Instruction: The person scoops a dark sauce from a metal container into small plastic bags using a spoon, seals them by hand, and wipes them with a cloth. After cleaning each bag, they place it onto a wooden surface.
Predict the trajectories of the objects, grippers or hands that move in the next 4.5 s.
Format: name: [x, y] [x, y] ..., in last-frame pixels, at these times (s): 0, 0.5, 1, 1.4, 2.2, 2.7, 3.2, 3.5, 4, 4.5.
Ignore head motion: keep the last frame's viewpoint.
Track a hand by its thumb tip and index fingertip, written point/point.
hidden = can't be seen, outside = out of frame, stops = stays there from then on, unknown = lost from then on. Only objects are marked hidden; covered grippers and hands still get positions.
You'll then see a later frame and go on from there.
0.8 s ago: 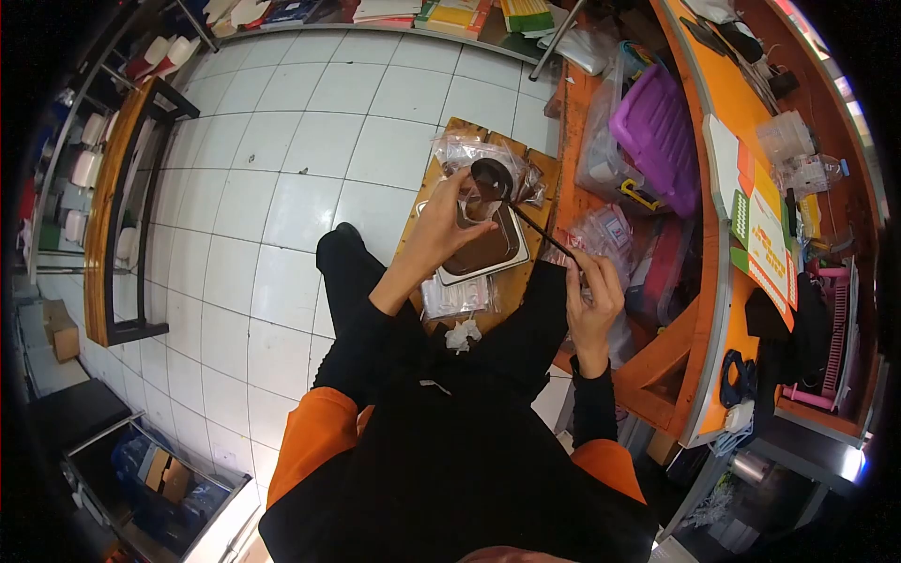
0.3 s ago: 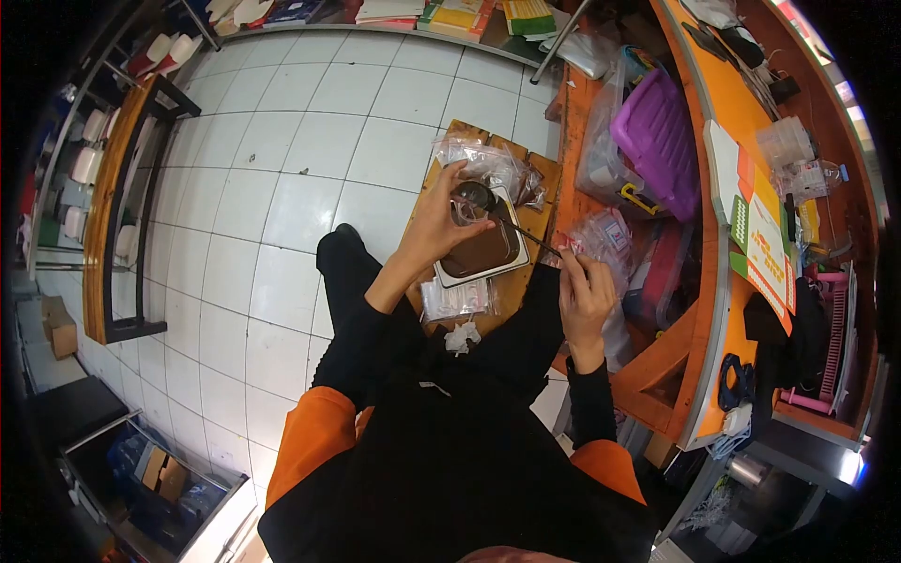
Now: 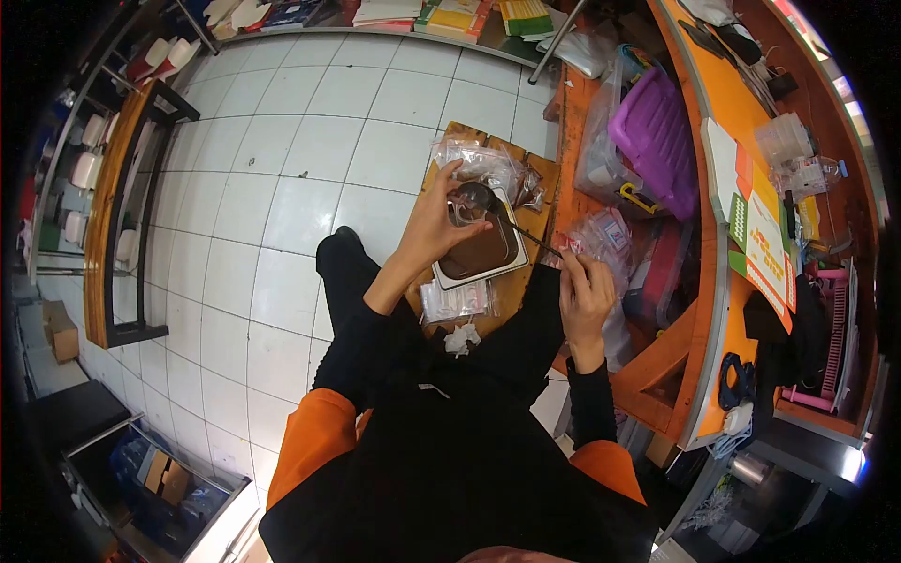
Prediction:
black long-handled spoon: [510, 225] [523, 218] [484, 252] [487, 251] stops
small clear plastic sauce bag: [466, 210] [462, 209] [433, 229] [469, 250] [474, 241] [503, 224] [475, 164] [469, 159] stops
left hand: [486, 225]/[458, 158] [485, 226]/[455, 159] [458, 242]/[418, 184] [473, 244]/[473, 229] [478, 227]/[481, 223] [501, 201]/[503, 199] [496, 168]/[491, 152] [445, 189]/[448, 184] [443, 248]/[449, 247] [494, 301]/[490, 301]
right hand: [566, 266]/[568, 250] [561, 262]/[563, 249] [493, 267]/[505, 246] [487, 253]/[493, 239] [514, 251]/[521, 248] [544, 244]/[550, 238] [479, 313]/[486, 303] [470, 305]/[485, 293] [491, 293]/[496, 290] [490, 311]/[498, 286]

